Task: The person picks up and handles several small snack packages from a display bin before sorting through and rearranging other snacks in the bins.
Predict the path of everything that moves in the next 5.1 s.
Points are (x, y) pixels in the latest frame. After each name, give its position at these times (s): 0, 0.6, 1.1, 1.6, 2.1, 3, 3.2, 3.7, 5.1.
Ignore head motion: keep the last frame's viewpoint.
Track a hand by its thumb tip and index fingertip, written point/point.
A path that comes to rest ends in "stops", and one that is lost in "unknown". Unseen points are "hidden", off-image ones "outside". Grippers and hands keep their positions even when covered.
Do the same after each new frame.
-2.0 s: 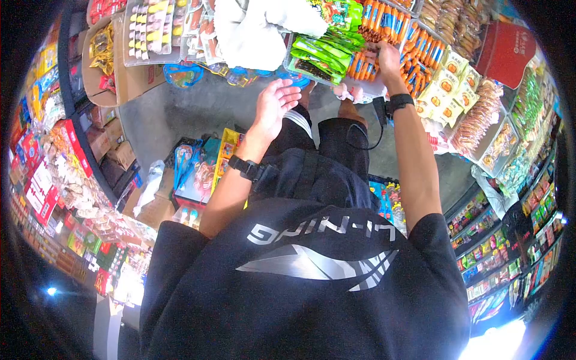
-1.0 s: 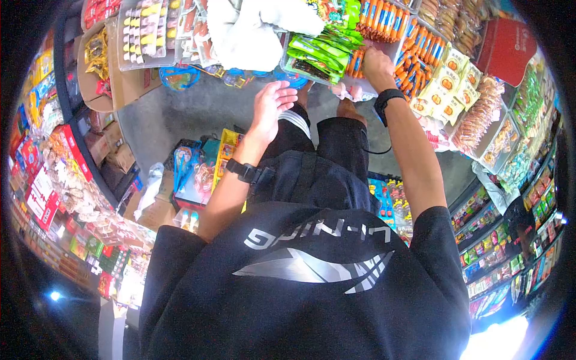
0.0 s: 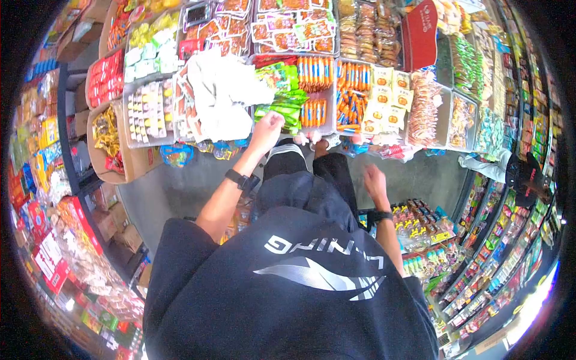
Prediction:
small bunch of orange sausage sticks: hidden hidden hidden hidden hidden hidden hidden (362, 83) (355, 126)
left hand: (281, 118)/(281, 119) (335, 159)/(330, 149) (344, 194)/(336, 184) (332, 210)/(322, 202) (289, 214)/(283, 205) (312, 188)/(305, 179) (317, 177)/(309, 168) (313, 142)/(306, 129) (332, 116)/(330, 117)
right hand: (366, 170)/(368, 169) (368, 178)/(367, 177) (355, 135)/(355, 137) (346, 109)/(365, 96) (339, 103)/(356, 95) (342, 97)/(349, 97) (346, 93)/(351, 93) (357, 75)/(359, 76) (350, 92)/(348, 100)

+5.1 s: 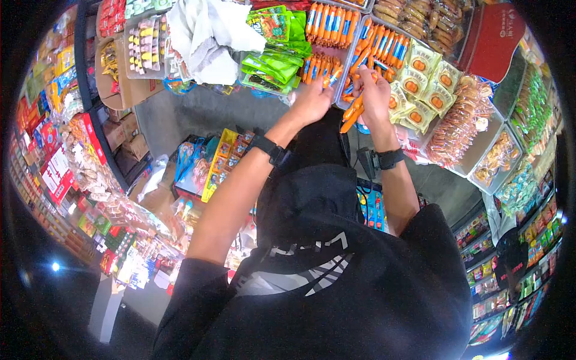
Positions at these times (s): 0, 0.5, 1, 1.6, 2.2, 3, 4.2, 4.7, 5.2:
small bunch of orange sausage sticks: (354, 112) (366, 114) (366, 108) (360, 105) (311, 76) (288, 92) (289, 107) (291, 105) (293, 104)
single orange sausage stick: (333, 76) (312, 66) (311, 65) (309, 66) hidden hidden hidden hidden hidden
left hand: (331, 87)/(330, 87) (320, 88)/(313, 86) (316, 75)/(310, 79) (338, 87)/(332, 85) (322, 91)/(323, 91) (292, 100)/(290, 104) (292, 115)/(285, 120) (294, 113)/(288, 117) (296, 110)/(291, 116)
right hand: (362, 65)/(357, 75) (380, 78)/(373, 81) (378, 72)/(373, 75) (369, 67)/(364, 72) (319, 68)/(315, 72) (314, 53)/(313, 48) (312, 59)/(318, 55) (310, 53)/(314, 48) (307, 65)/(312, 52)

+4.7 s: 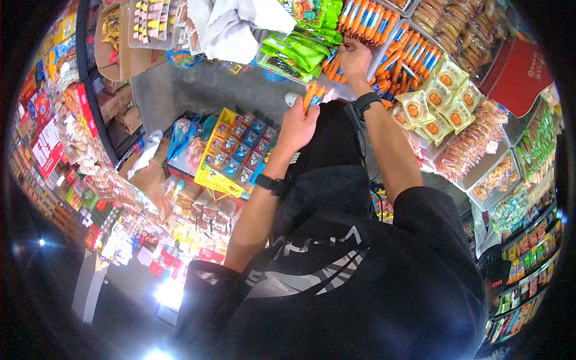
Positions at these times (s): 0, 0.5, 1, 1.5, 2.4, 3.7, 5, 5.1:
small bunch of orange sausage sticks: (313, 96) (316, 95) (314, 92) (313, 96) (302, 96) (296, 93) (292, 85) (293, 81)
left hand: (317, 105)/(308, 108) (319, 103)/(311, 108) (317, 101)/(306, 106) (317, 104)/(307, 107) (307, 105)/(297, 109) (301, 100)/(291, 106) (298, 97)/(288, 102) (298, 90)/(287, 95)
right hand: (338, 44)/(342, 40) (333, 56)/(340, 44) (329, 69)/(342, 49) (326, 70)/(346, 44) (322, 80)/(336, 58) (327, 73)/(337, 59) (327, 79)/(331, 52) (328, 76)/(330, 47)

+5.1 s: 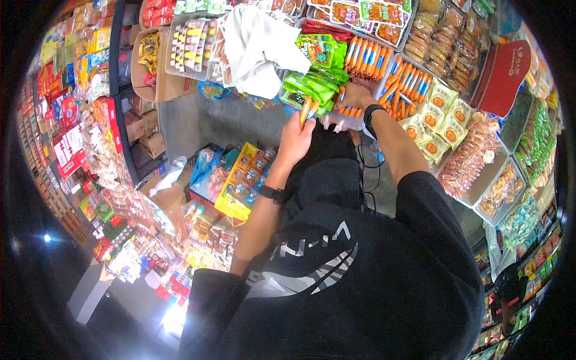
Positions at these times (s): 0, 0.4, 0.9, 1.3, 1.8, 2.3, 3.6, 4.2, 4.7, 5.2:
small bunch of orange sausage sticks: (309, 111) (306, 110) (283, 109) (332, 100) (340, 96) (327, 103) (364, 104) (363, 101) (364, 105) (364, 107)
left hand: (312, 118)/(304, 123) (310, 119)/(301, 123) (286, 120)/(280, 119) (334, 106)/(340, 107) (339, 103)/(336, 105) (327, 112)/(328, 115) (365, 114)/(354, 113) (363, 114)/(349, 114) (362, 108)/(359, 87) (364, 110)/(363, 91)
right hand: (338, 110)/(339, 85) (337, 114)/(344, 84) (335, 111)/(345, 103) (322, 122)/(333, 114) (362, 97)/(367, 91) (361, 92)/(361, 86) (408, 135)/(408, 134) (401, 130)/(401, 130) (388, 136)/(388, 134) (380, 143)/(384, 143)

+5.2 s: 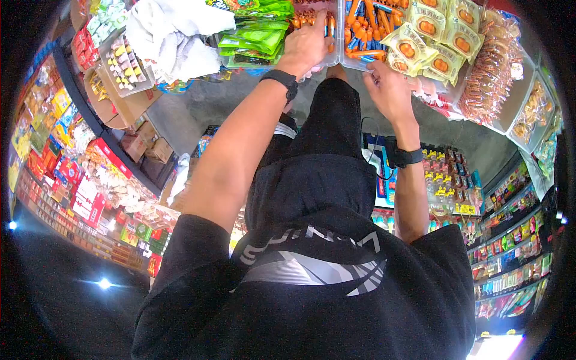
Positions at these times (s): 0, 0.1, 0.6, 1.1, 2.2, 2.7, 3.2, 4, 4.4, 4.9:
large handful of orange sausage sticks: hidden hidden hidden hidden hidden (359, 28) (357, 31) (360, 24) (358, 33) (338, 53)
left hand: (332, 38)/(321, 15) (331, 37)/(324, 15) (326, 37)/(315, 13) (333, 34)/(323, 12) (309, 76)/(282, 49) (312, 77)/(294, 45) (319, 77)/(313, 49) (321, 77)/(318, 63) (319, 45)/(319, 40) (309, 31)/(351, 34)
right hand: (367, 75)/(373, 72) (367, 76)/(373, 72) (366, 77)/(371, 71) (366, 76)/(368, 72) (349, 47)/(363, 25) (350, 44)/(359, 28) (347, 42)/(357, 28) (348, 24)/(358, 17) (358, 16)/(354, 14) (321, 55)/(320, 36)

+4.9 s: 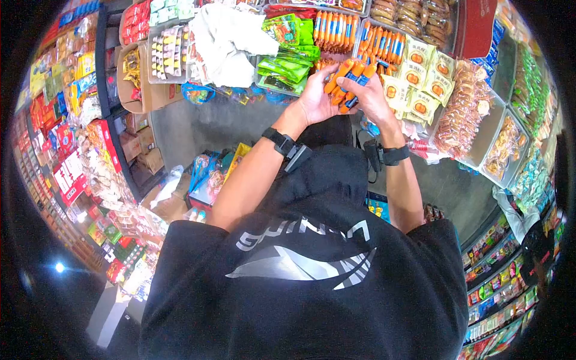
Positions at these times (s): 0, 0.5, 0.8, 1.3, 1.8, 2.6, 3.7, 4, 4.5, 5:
large handful of orange sausage sticks: (349, 82) (346, 77) (342, 75) (326, 106) (330, 114) (326, 69) (334, 71) (332, 71) (332, 72) (329, 66)
left hand: (334, 65)/(358, 73) (329, 62)/(349, 62) (326, 65)/(345, 62) (330, 69)/(337, 62) (341, 96)/(338, 83) (315, 64)/(318, 64) (326, 67)/(331, 74) (334, 77)/(332, 75) (330, 82)/(330, 75) (325, 101)/(325, 80)
right hand: (340, 79)/(341, 68) (329, 82)/(338, 66) (323, 80)/(330, 64) (316, 109)/(312, 99) (322, 108)/(317, 98) (314, 72)/(327, 73) (328, 77)/(334, 79) (334, 78)/(339, 79) (335, 79)/(344, 77) (329, 64)/(339, 68)

